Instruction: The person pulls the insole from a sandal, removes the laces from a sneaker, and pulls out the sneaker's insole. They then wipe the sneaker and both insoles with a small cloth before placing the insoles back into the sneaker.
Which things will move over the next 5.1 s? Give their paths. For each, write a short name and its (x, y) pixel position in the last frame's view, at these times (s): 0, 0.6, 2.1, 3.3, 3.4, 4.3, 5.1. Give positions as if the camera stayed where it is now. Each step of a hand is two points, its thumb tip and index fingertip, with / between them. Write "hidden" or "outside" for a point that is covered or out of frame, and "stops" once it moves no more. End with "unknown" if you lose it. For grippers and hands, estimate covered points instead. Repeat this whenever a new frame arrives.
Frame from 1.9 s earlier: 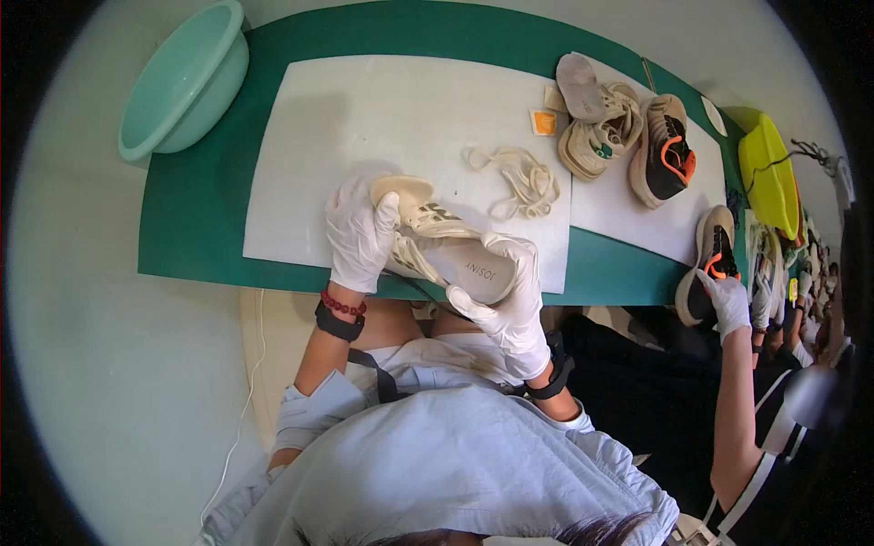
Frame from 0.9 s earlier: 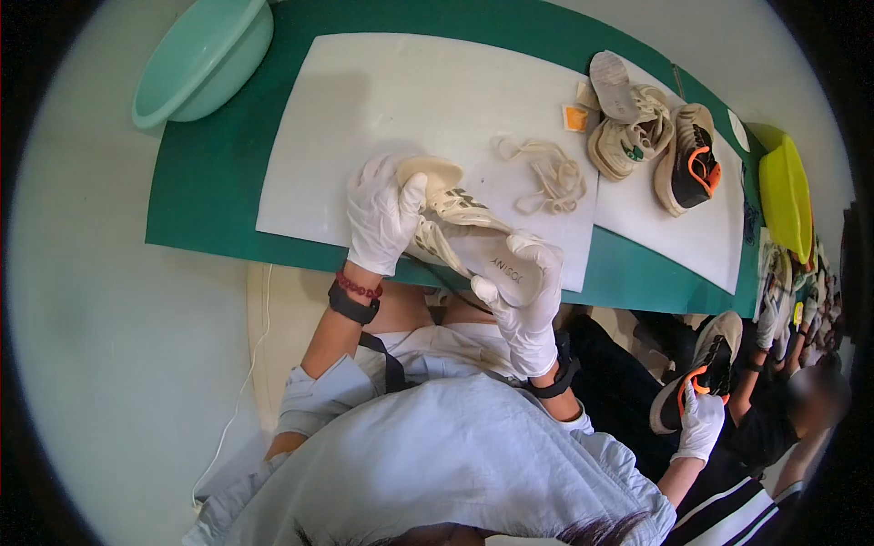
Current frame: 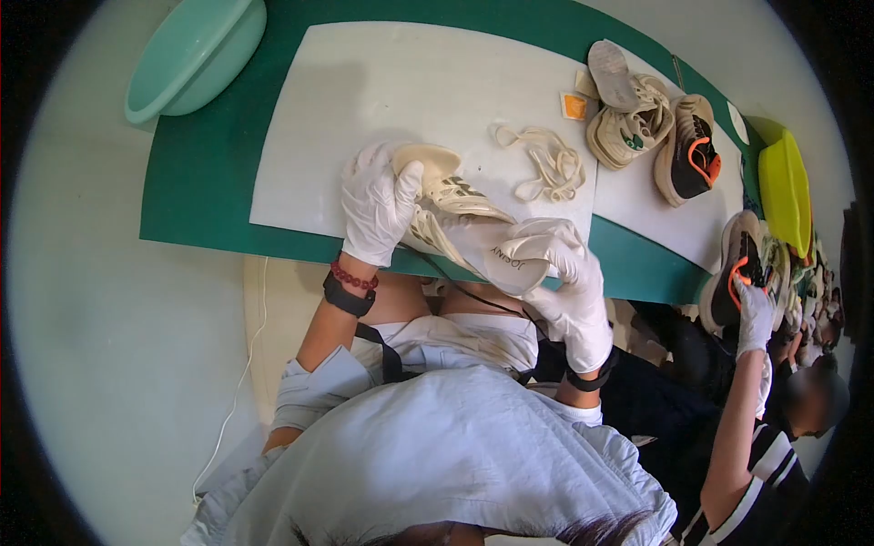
right hand: (509, 288)/(511, 247) (503, 286)/(501, 248) (492, 310)/(503, 265) (464, 289)/(515, 244) (463, 289)/(515, 241) (465, 287)/(520, 241) (463, 299)/(525, 242)

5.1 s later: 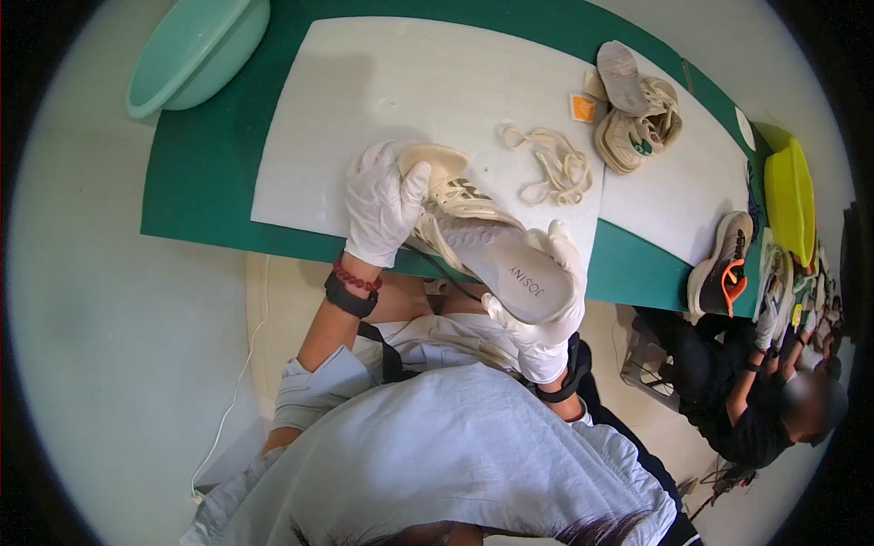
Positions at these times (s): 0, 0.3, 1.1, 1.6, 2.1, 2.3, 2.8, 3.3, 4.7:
right hand: (476, 300)/(541, 243) (508, 297)/(511, 256) (507, 286)/(523, 258) (483, 308)/(541, 205) (472, 286)/(536, 226) (472, 283)/(531, 233) (477, 278)/(525, 237) (478, 283)/(530, 240) (480, 286)/(532, 246)

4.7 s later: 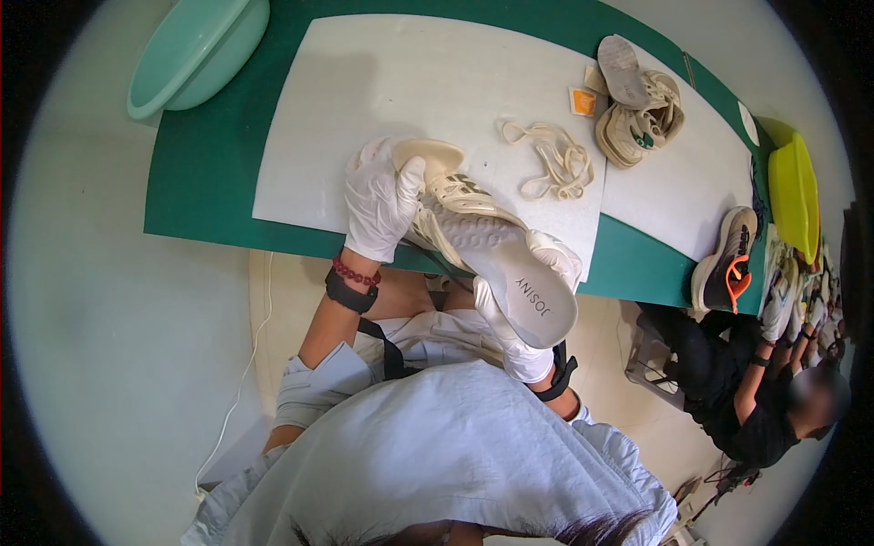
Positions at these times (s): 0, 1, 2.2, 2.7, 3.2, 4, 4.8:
right hand: (476, 282)/(529, 241) (469, 285)/(539, 230) (471, 270)/(510, 227) (475, 264)/(513, 225) (471, 267)/(517, 223) (469, 272)/(517, 228) (470, 266)/(523, 213)

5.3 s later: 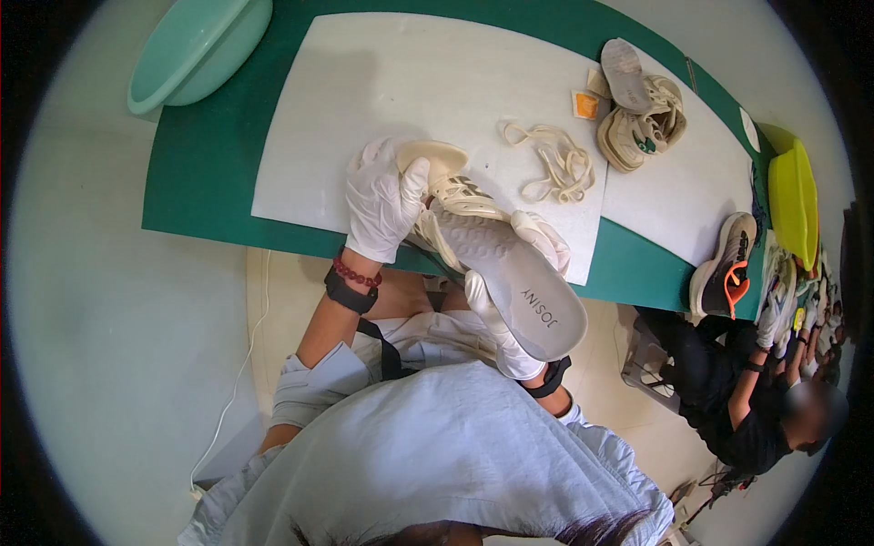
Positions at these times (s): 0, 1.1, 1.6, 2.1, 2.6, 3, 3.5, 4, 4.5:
right hand: (468, 275)/(520, 221) (471, 273)/(519, 229) (481, 298)/(539, 235) (489, 291)/(536, 250) (494, 289)/(538, 256) (496, 291)/(543, 256) (494, 296)/(547, 259) (487, 306)/(548, 252) (476, 285)/(540, 220)

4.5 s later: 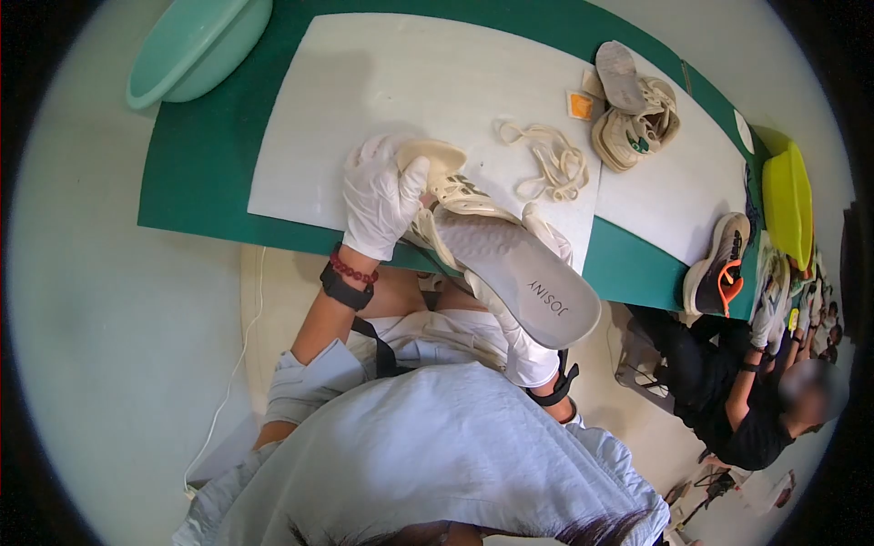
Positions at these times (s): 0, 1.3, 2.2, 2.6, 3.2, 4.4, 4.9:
grey JOSINY insole: (522, 273) (525, 281) (529, 278) (528, 283) (528, 285) (537, 279) (549, 288)
right hand: (469, 281)/(533, 217) (471, 268)/(522, 223) (470, 288)/(537, 219) (457, 267)/(520, 214) (463, 262)/(511, 222) (484, 293)/(559, 229) (500, 298)/(575, 242)

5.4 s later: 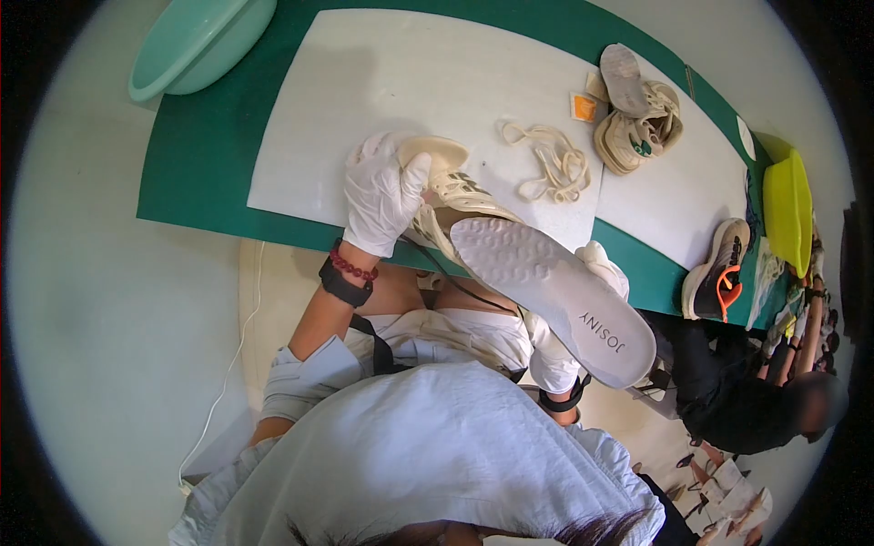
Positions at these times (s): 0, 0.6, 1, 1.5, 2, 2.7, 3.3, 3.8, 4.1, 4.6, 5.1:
cream sneaker with green marks: (445, 203) (445, 204) (456, 214) (467, 224) (475, 226) (461, 235) (429, 196) (471, 229) (471, 229) (483, 243) (471, 244)
grey JOSINY insole: (557, 296) (573, 290) (598, 243) (626, 262) (607, 246) (539, 232) (466, 245) (414, 160) (439, 164) (468, 148) (485, 164)
cream shoelace: (554, 162) (554, 162) (554, 162) (554, 162) (554, 162) (554, 162) (554, 162) (542, 147) (580, 177) (606, 274) (491, 238)
left hand: (431, 157)/(412, 143) (430, 156)/(412, 142) (426, 158)/(414, 136) (450, 218)/(450, 195) (486, 242)/(463, 223) (479, 259)/(460, 211) (448, 258)/(466, 171) (425, 199)/(417, 172) (432, 196)/(423, 162) (469, 218)/(476, 166) (468, 228)/(474, 193)
right hand: (517, 304)/(590, 254) (540, 313)/(613, 252) (634, 270)/(623, 235) (645, 283)/(661, 252) (600, 271)/(645, 228) (491, 262)/(573, 197) (457, 272)/(479, 193) (539, 181)/(540, 143) (575, 186)/(573, 166) (620, 293)/(616, 260) (502, 242)/(501, 205)

